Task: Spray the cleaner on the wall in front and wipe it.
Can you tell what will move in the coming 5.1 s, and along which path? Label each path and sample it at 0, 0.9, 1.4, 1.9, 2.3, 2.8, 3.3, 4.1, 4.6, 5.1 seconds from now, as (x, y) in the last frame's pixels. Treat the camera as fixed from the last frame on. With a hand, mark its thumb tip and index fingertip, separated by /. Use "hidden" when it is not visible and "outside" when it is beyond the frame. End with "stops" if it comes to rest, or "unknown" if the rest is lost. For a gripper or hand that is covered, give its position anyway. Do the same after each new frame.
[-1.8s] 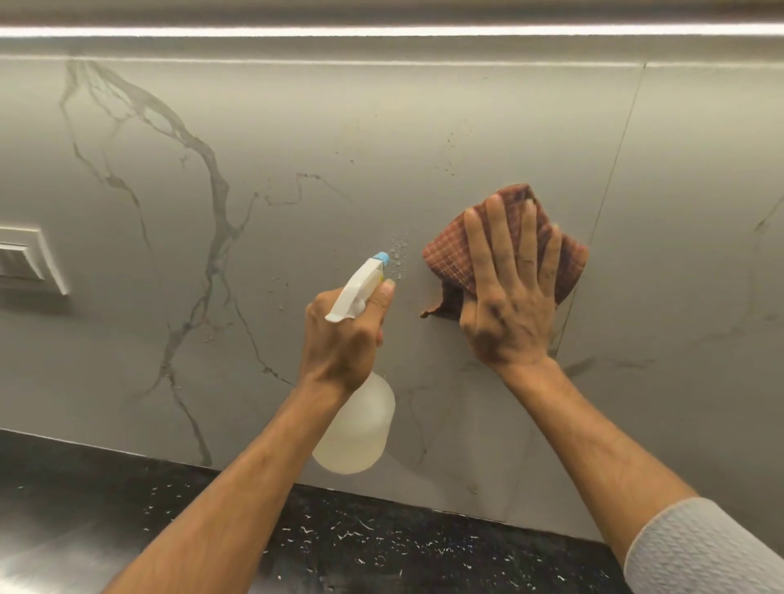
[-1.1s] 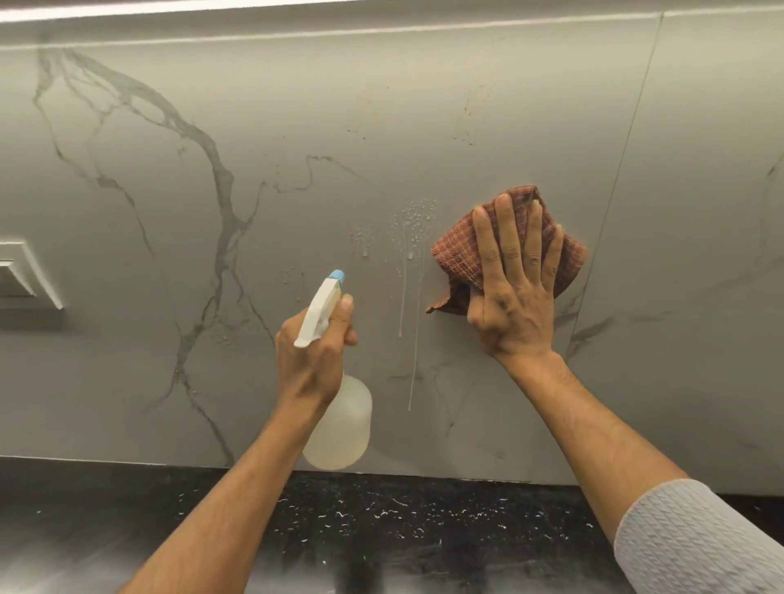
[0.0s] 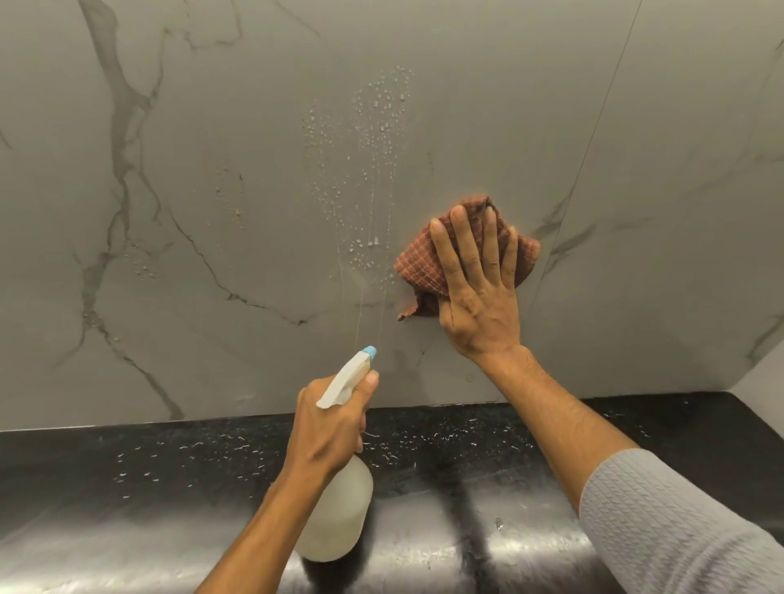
white spray bottle with blue nozzle: (338, 468) (308, 407) (298, 389) (296, 363) (296, 318) (248, 294) (266, 339) (314, 337) (224, 309) (61, 260)
red checkered cloth: (466, 256) (392, 276) (471, 186) (478, 203) (424, 266) (357, 240) (344, 241) (414, 295) (415, 57) (411, 102)
left hand: (371, 370)/(360, 417) (310, 323)/(320, 352) (309, 295)/(314, 331) (312, 252)/(321, 290) (297, 200)/(311, 245) (235, 170)/(258, 217) (266, 238)/(280, 274) (311, 227)/(325, 260) (238, 179)/(239, 239) (39, 109)/(71, 169)
right hand: (445, 278)/(443, 220) (373, 293)/(353, 255) (426, 204)/(440, 145) (455, 222)/(440, 161) (417, 286)/(376, 247) (366, 250)/(309, 218) (326, 261)/(295, 221) (434, 299)/(374, 285) (390, 99)/outside (392, 149)/(364, 36)

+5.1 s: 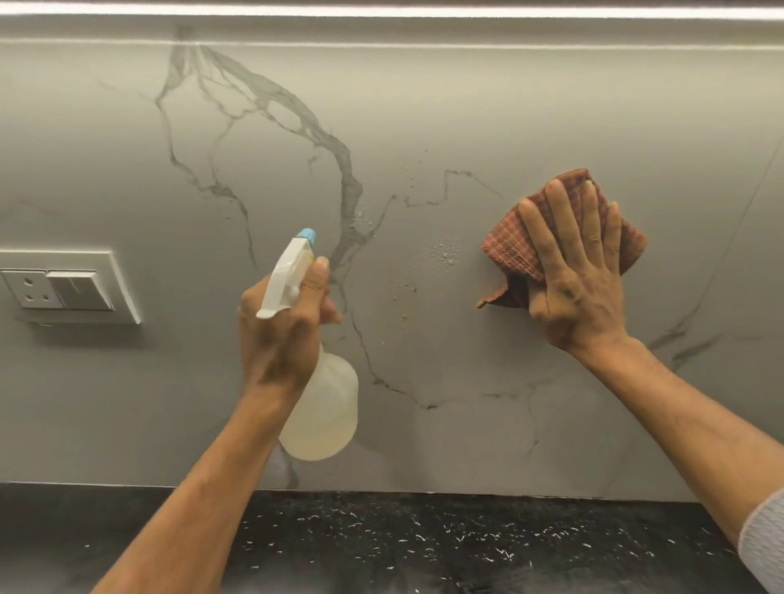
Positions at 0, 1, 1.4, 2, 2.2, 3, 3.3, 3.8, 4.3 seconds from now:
white spray bottle with blue nozzle: (314, 364) (318, 520) (319, 519) (336, 495) (333, 505) (279, 478) (257, 461) (224, 480) (215, 477)
red checkered cloth: (562, 239) (552, 241) (525, 255) (487, 275) (480, 286) (368, 387) (314, 205) (385, 472) (273, 250)
left hand: (320, 257)/(326, 295) (352, 416)/(350, 461) (349, 419)/(348, 463) (359, 398)/(360, 435) (363, 404)/(360, 440) (284, 392)/(291, 417) (264, 377)/(273, 405) (239, 393)/(247, 420) (214, 397)/(227, 423)
right hand: (534, 268)/(534, 196) (515, 256)/(538, 201) unknown

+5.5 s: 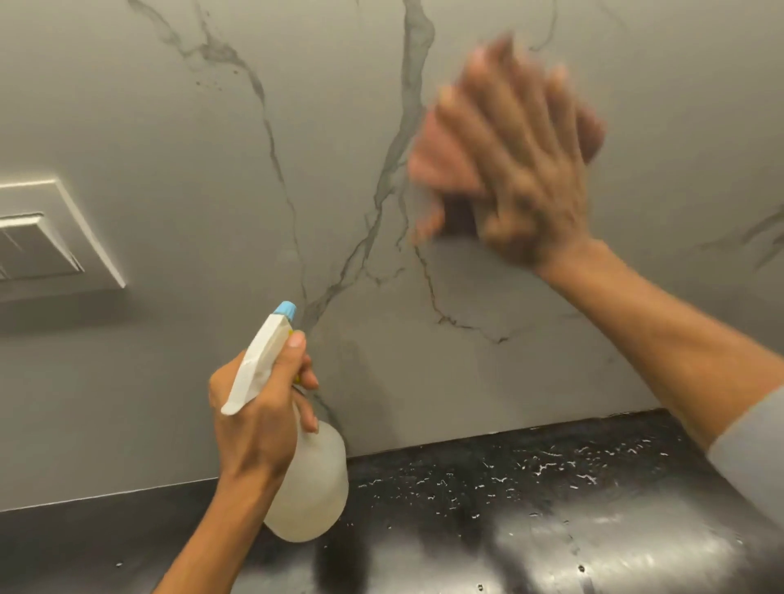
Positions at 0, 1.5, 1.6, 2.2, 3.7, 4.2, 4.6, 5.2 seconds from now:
white spray bottle with blue nozzle: (301, 438) (349, 416) (336, 415) (191, 418) (293, 447) (329, 464) (317, 472) (266, 502)
red checkered cloth: (500, 137) (484, 132) (414, 303) (265, 66) (470, 101) (570, 289) (477, 392) (365, 412)
left hand: (292, 334)/(307, 366) (329, 308)/(347, 342) (317, 303)/(332, 341) (175, 287)/(208, 334) (282, 337)/(300, 371) (322, 358)/(337, 390) (301, 362)/(318, 393) (251, 392)/(273, 422)
right hand: (449, 165)/(449, 97) (452, 162)/(453, 87) (414, 316)/(360, 288) (268, 109)/(168, 14) (406, 117)/(434, 42) (543, 295)/(516, 271) (491, 386)/(437, 380) (384, 406)/(333, 404)

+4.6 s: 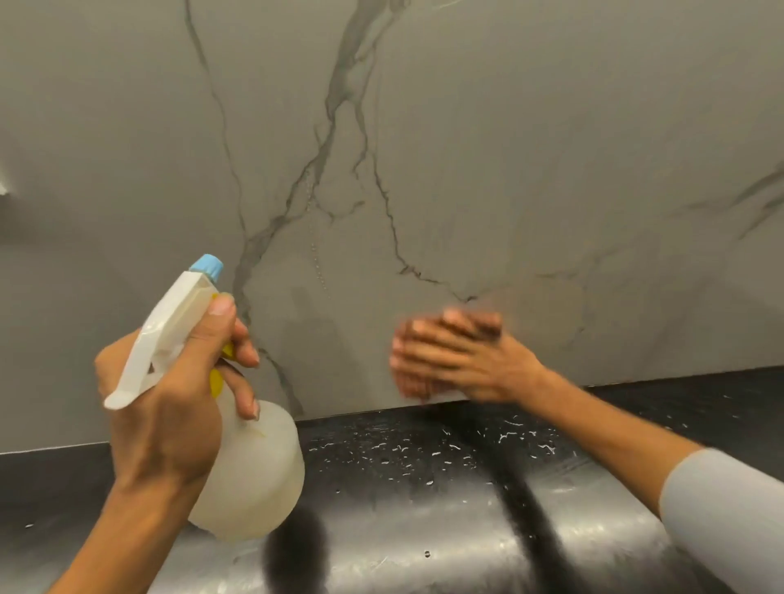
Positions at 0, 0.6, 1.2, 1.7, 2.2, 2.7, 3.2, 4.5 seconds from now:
white spray bottle with blue nozzle: (235, 421) (169, 454) (241, 444) (205, 577) (300, 534) (541, 455) outside outside
red checkered cloth: (441, 354) (319, 370) (403, 276) (483, 427) (440, 509) (634, 460) outside outside
left hand: (219, 289)/(247, 334) (156, 324)/(188, 363) (232, 317)/(249, 362) (227, 398)/(247, 457) (306, 347)/(338, 395) (555, 305)/(532, 354) outside outside
right hand: (457, 349)/(399, 339) (340, 365)/(283, 359) (390, 286)/(356, 253) (492, 476)/(438, 438) (469, 513)/(424, 435) (647, 440)/(611, 385) outside outside

